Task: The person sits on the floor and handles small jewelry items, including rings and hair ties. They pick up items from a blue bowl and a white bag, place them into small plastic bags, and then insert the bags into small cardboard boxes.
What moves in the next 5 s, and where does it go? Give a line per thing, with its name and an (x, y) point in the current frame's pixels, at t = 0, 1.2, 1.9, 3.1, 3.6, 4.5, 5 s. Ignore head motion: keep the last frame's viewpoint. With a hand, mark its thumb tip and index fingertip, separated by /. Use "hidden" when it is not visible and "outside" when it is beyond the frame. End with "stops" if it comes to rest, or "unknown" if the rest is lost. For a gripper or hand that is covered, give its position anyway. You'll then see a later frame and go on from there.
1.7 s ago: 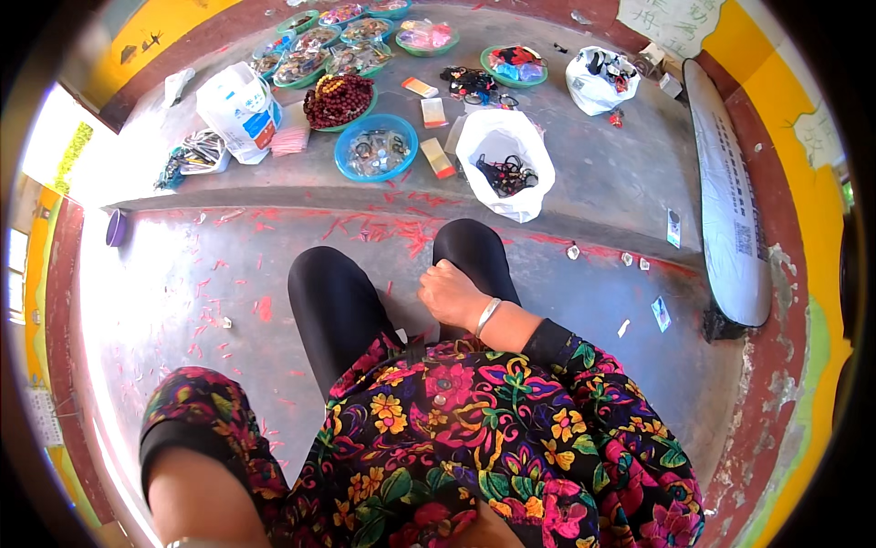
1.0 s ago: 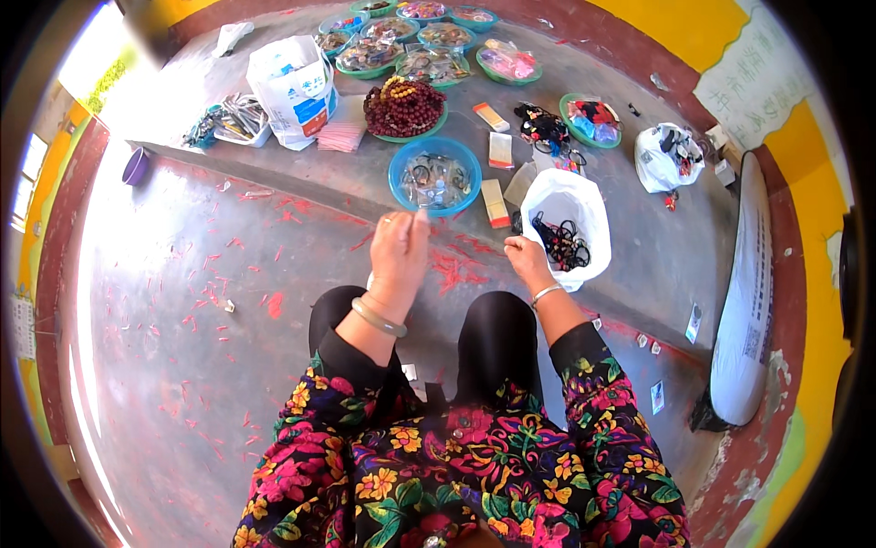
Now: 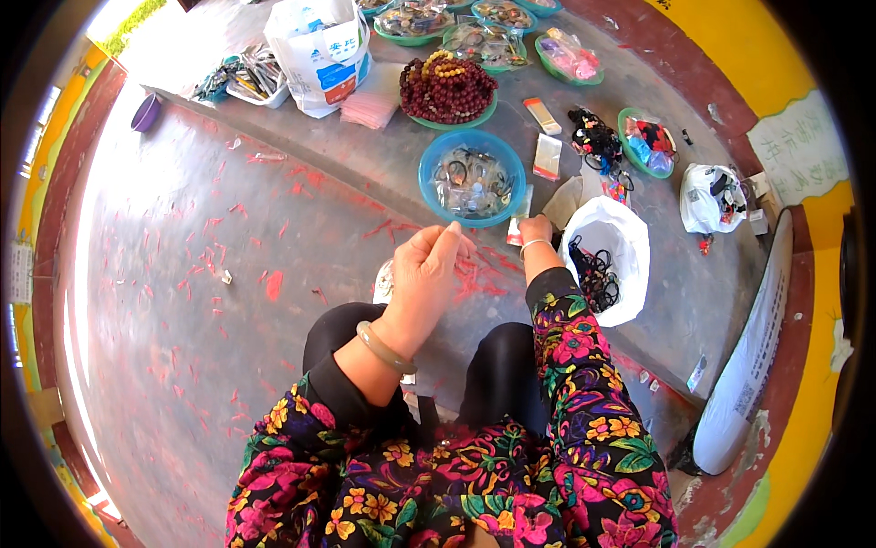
stack of small red-edged zip bags: (519, 219) (464, 234) (478, 249) (512, 284) (469, 252) hidden hidden
left hand: (452, 227)/(460, 254) (423, 219)/(436, 242) stops
right hand: (523, 220)/(527, 223) (466, 240)/(466, 237) (493, 242)/(494, 243) (522, 268)/(524, 270) (488, 247)/(490, 246) (516, 281)/(516, 280) (457, 248)/(454, 248)

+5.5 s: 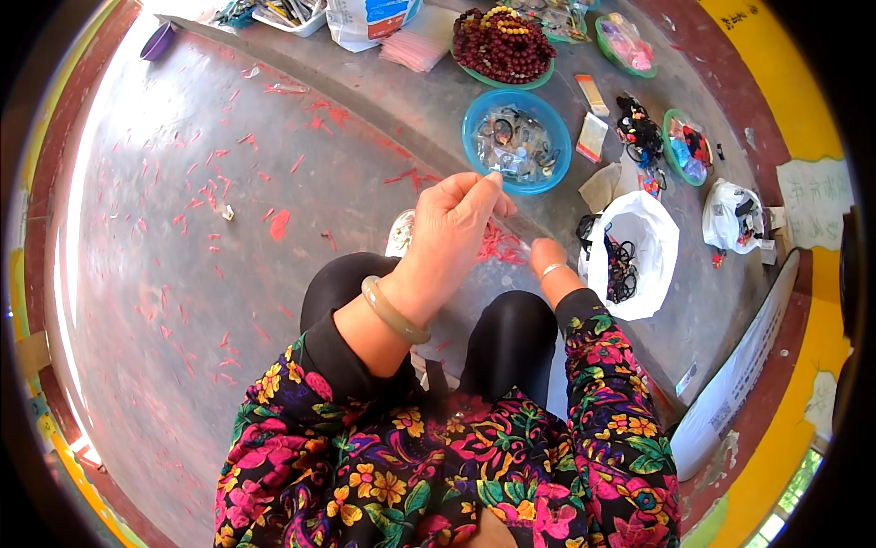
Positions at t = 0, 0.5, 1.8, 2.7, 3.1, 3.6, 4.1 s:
stack of small red-edged zip bags: (516, 242) (561, 234) (479, 417) (453, 377) (455, 364) (453, 366) (456, 381)
left hand: (497, 177)/(502, 212) (480, 172)/(485, 194) (488, 430)/(507, 406) (468, 378)/(479, 364) (471, 378)/(478, 368) (467, 372)/(476, 357) (473, 387)/(483, 373)
right hand: (538, 251)/(537, 251) (558, 256)/(556, 256) (532, 405)/(554, 357) (491, 360)/(488, 338) (477, 360)/(479, 356) (477, 368)/(487, 367) (480, 369)/(482, 364)

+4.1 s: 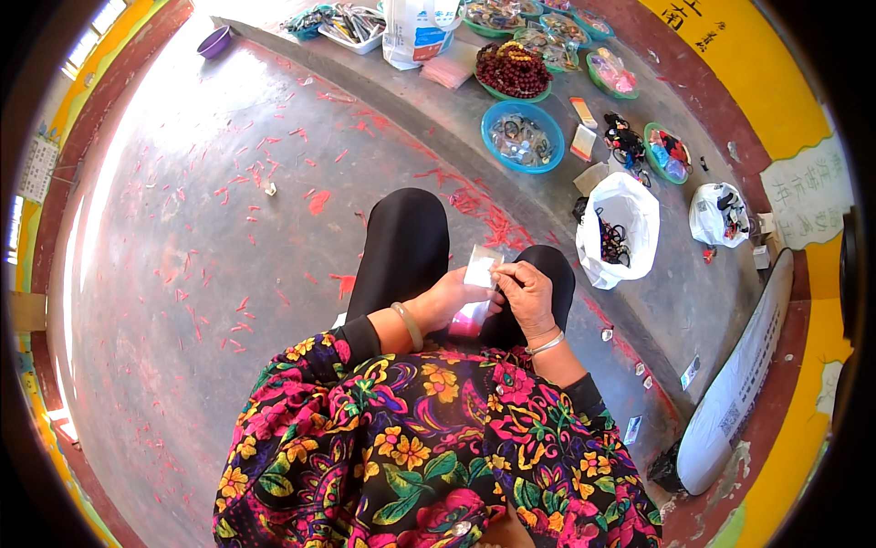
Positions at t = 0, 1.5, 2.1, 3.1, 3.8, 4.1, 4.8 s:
stack of small red-edged zip bags: (476, 288) (487, 286) (477, 282) (479, 279) (500, 274) (503, 278) (502, 266)
left hand: (491, 291)/(499, 284) (495, 294)/(503, 294) (490, 289)/(498, 279) (493, 288)/(498, 280) (492, 288)/(502, 287) (491, 295)/(496, 300) (479, 269)/(485, 261)
right hand: (497, 274)/(498, 270) (531, 260)/(522, 254) (507, 276)/(509, 252) (501, 278)/(501, 272) (521, 266)/(525, 263) (526, 269)/(528, 266) (536, 260)/(538, 259)

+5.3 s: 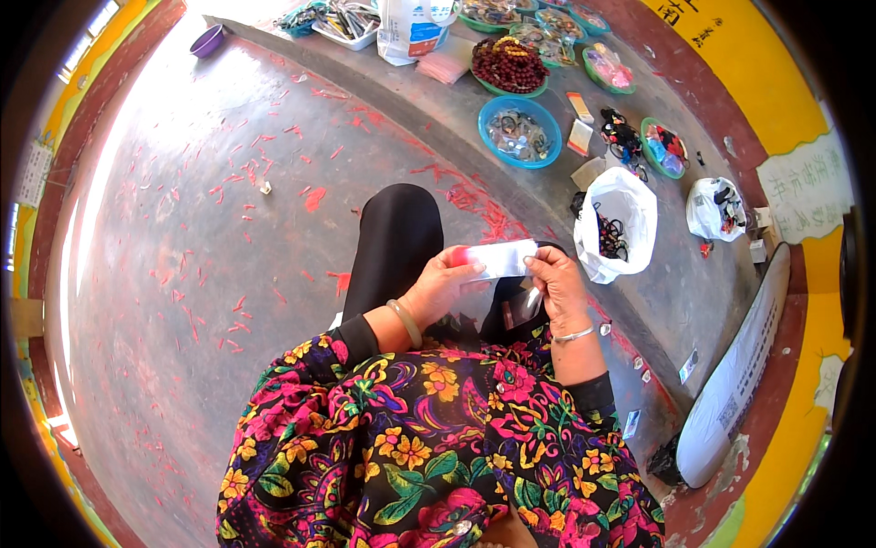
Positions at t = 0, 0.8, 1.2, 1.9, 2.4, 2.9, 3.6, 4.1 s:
stack of small red-edged zip bags: (495, 260) (493, 263) (495, 265) (499, 276) (490, 279) (487, 278) (454, 240) (456, 235)
left hand: (476, 262)/(481, 255) (475, 266)/(479, 256) (479, 271)/(484, 248) (485, 297)/(483, 278) (478, 297)/(473, 296) (466, 285)/(466, 283) (461, 220)/(471, 224) (480, 212)/(483, 215)
right hand: (528, 258)/(530, 256) (528, 266)/(527, 264) (531, 262)/(527, 263) (520, 281)/(519, 273) (519, 278)/(515, 273) (525, 278)/(524, 264) (476, 293)/(497, 247) (498, 267)/(487, 271)

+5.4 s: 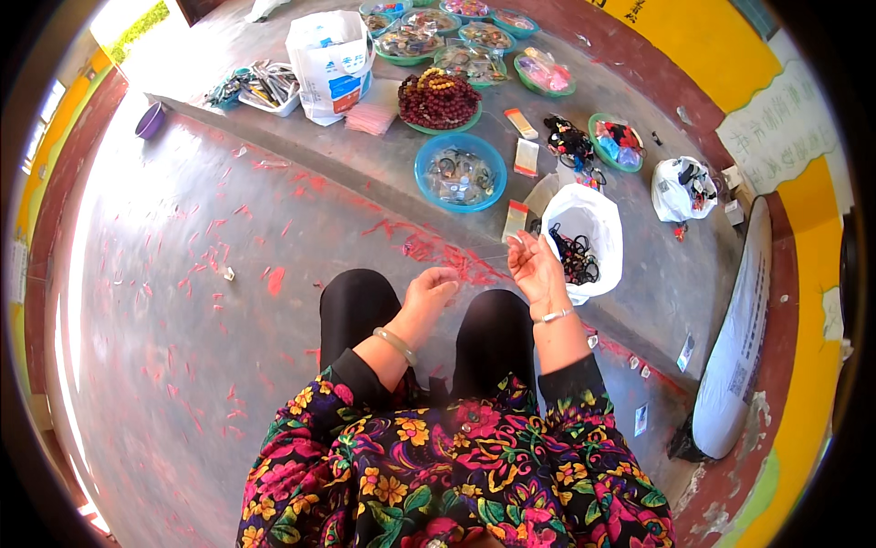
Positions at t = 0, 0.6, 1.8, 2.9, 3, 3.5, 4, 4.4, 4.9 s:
single small clear zip bag: (515, 242) (449, 304) (453, 323) (461, 310) (461, 312) (452, 329) (447, 328) stops
left hand: (457, 281)/(458, 274) (435, 296)/(439, 296) (445, 317)/(448, 317) (453, 325)/(458, 318) (452, 322)/(457, 317) (443, 326)/(452, 325) (441, 328)/(445, 325) (435, 316)/(438, 314) (435, 316)/(436, 317)
right hand: (542, 234)/(521, 234) (525, 298)/(507, 296) (467, 329)/(463, 325) (463, 330)/(472, 330) (462, 332)/(472, 330) (457, 343)/(466, 342) (459, 338)/(459, 325) (472, 322)/(468, 317) (475, 315)/(468, 312)

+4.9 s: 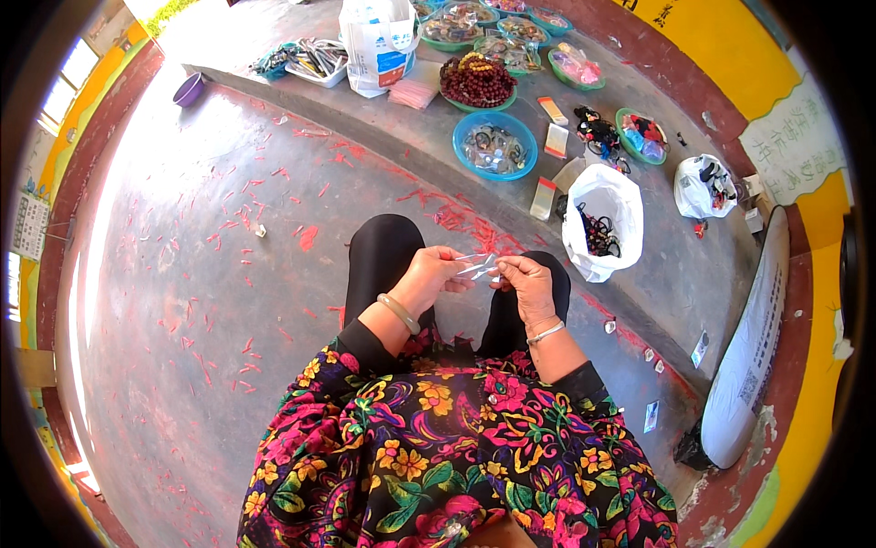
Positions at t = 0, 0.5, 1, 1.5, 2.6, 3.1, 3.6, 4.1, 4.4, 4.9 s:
single small clear zip bag: (478, 269) (474, 264) (469, 278) hidden (489, 284) (488, 296) (488, 299) (490, 274) (489, 274) (470, 279)
left hand: (466, 260)/(466, 263) (461, 259)/(462, 258) (465, 284)/(461, 278) (471, 288)/(475, 285) (480, 290)/(486, 273) (484, 302)/(489, 294) (488, 309)/(494, 302) (483, 288)/(485, 280) (482, 279)/(484, 267) (464, 267)/(471, 266)
right hand: (503, 263)/(497, 262) (506, 262)/(497, 259) (483, 296)/(479, 289) (487, 301)/(487, 300) (494, 286)/(492, 291) (496, 300)/(490, 302) (497, 305)/(494, 312) (504, 283)/(498, 282) (493, 283)/(493, 282) (482, 296)/(478, 288)

